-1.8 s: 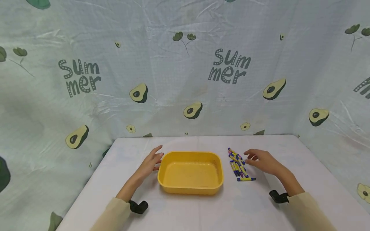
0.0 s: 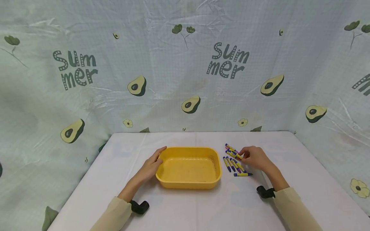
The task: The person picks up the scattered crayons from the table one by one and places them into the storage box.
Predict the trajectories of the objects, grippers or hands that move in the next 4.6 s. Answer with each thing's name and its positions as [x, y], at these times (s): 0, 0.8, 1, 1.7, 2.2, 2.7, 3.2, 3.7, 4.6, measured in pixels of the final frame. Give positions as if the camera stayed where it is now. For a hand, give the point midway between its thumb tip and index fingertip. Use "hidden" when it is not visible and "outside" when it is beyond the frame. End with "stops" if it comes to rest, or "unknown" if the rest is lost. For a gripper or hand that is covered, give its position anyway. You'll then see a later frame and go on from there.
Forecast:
yellow-wrapped teal crayon: [238, 155] [240, 149] [237, 148] [211, 139] [191, 150] [184, 160] [182, 163] stops
right hand: [238, 159] [236, 149] [233, 146] [205, 137] [186, 150] [179, 159] [176, 163] [176, 163] [189, 152]

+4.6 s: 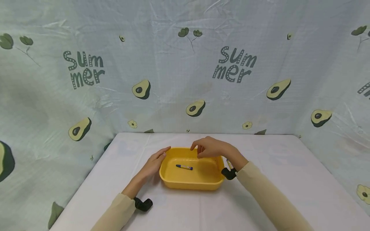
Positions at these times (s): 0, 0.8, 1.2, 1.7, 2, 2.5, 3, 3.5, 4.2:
right hand: [192, 155] [227, 155] [236, 162] [237, 166] [238, 167] [238, 167] [237, 168] [237, 167] [236, 164]

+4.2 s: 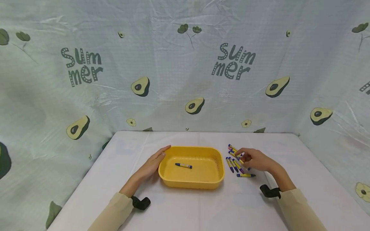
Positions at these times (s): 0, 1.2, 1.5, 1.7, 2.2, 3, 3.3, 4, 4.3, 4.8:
yellow-wrapped blue crayon: [242, 163] [214, 147] [202, 147] [196, 147] [188, 155] [186, 162] stops
right hand: [236, 161] [209, 146] [196, 146] [191, 147] [182, 155] [181, 162] [180, 163] [184, 158] [190, 155] [215, 150]

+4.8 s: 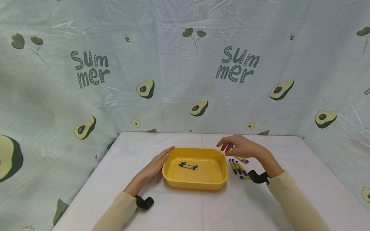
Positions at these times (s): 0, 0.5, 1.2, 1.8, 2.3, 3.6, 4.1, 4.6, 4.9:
yellow-wrapped dark green crayon: [247, 177] [247, 177] [248, 178] [248, 177] [248, 175] [247, 170] [233, 156] [208, 150] [195, 155]
right hand: [219, 152] [237, 167] [242, 177] [243, 178] [242, 176] [238, 168] [226, 155] [200, 150] [187, 154]

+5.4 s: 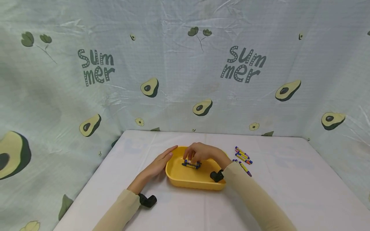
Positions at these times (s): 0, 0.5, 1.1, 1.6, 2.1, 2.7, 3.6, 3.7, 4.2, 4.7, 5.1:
yellow-wrapped dark green crayon: [193, 162] [193, 165] [192, 174] hidden hidden hidden hidden hidden hidden hidden hidden
right hand: [185, 161] [185, 164] [186, 165] [189, 162] [205, 155] [233, 159] [240, 166] stops

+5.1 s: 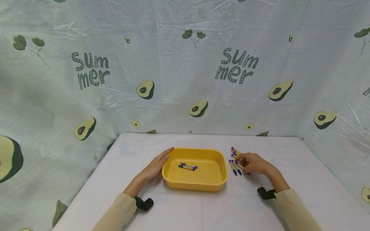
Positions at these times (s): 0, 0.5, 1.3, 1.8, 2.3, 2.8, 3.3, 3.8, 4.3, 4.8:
yellow-wrapped purple crayon: [242, 167] [242, 166] [240, 162] [234, 156] [216, 150] [198, 151] [189, 161] [189, 165] [188, 168] [185, 176]
right hand: [237, 167] [237, 166] [234, 161] [227, 155] [210, 149] [192, 150] [184, 160] [183, 164] [182, 165] [188, 160]

